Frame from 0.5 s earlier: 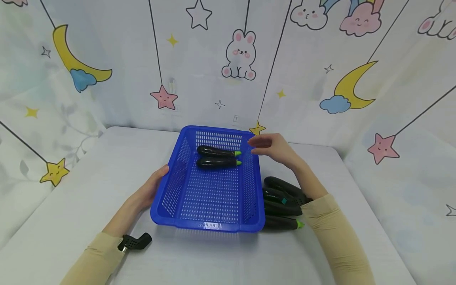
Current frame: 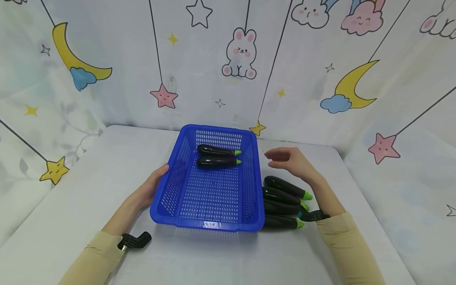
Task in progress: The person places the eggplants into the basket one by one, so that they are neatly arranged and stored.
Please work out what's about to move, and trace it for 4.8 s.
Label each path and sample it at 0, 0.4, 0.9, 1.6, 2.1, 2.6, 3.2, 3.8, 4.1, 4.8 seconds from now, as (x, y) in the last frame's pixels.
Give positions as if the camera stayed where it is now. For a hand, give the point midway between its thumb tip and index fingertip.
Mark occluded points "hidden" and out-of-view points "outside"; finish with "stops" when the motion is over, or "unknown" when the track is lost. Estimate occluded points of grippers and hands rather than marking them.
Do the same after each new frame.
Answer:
right hand: (269, 159) (276, 169) (283, 178) (281, 182) stops

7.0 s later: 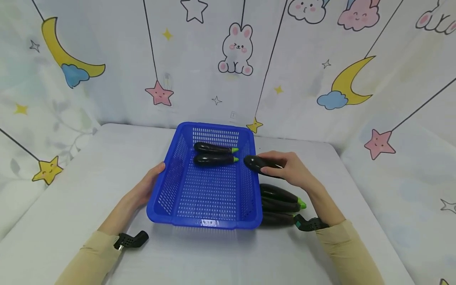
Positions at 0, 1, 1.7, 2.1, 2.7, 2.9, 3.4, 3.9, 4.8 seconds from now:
dark purple eggplant with green stem: (264, 166) (248, 160) (239, 160) (232, 151) (214, 153) (211, 154) (208, 159) (211, 164) (213, 170)
right hand: (262, 165) (242, 160) (233, 158) (222, 150) (207, 150) (203, 151) (200, 157) (204, 163) (205, 169)

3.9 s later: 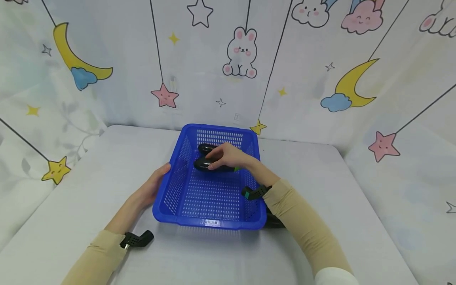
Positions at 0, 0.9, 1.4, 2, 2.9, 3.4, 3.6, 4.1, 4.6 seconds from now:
right hand: (208, 164) (210, 170) (211, 169) (212, 167) (215, 164) (212, 162) (209, 156) (221, 148) (244, 149)

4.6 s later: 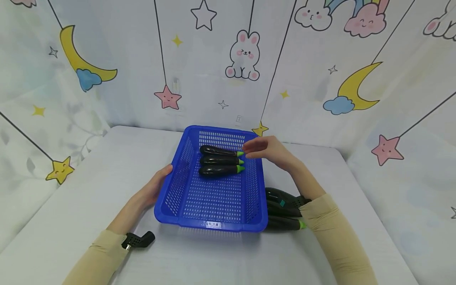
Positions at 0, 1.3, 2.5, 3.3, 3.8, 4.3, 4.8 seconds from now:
right hand: (246, 151) (281, 179) (281, 190) (279, 194) stops

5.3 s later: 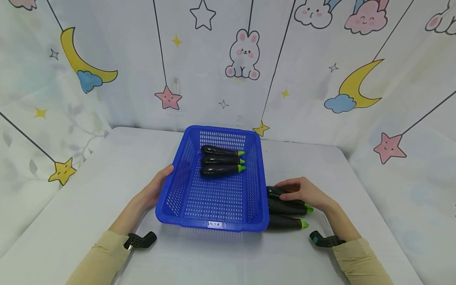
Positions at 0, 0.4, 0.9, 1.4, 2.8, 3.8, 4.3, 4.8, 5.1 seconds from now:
dark purple eggplant with green stem: (288, 196) (288, 194) (288, 192) (290, 188) (281, 185) (270, 179) (263, 176) (254, 172) (249, 170)
right hand: (280, 194) (281, 191) (285, 187) (287, 185) (282, 181) (269, 176) (260, 174) (249, 171) (245, 169)

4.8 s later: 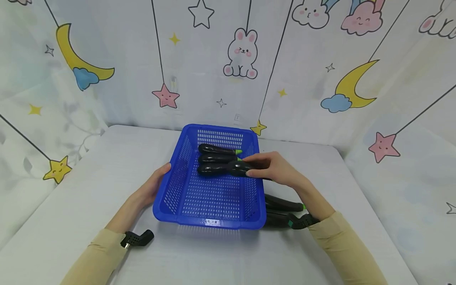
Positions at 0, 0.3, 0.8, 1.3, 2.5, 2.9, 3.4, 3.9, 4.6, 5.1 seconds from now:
dark purple eggplant with green stem: (252, 170) (247, 168) (243, 166) (240, 165) (235, 164) (228, 164) (228, 159) (223, 157) (215, 163) (210, 168)
right hand: (246, 169) (243, 167) (239, 166) (235, 166) (230, 164) (223, 163) (223, 159) (217, 156) (207, 161) (203, 166)

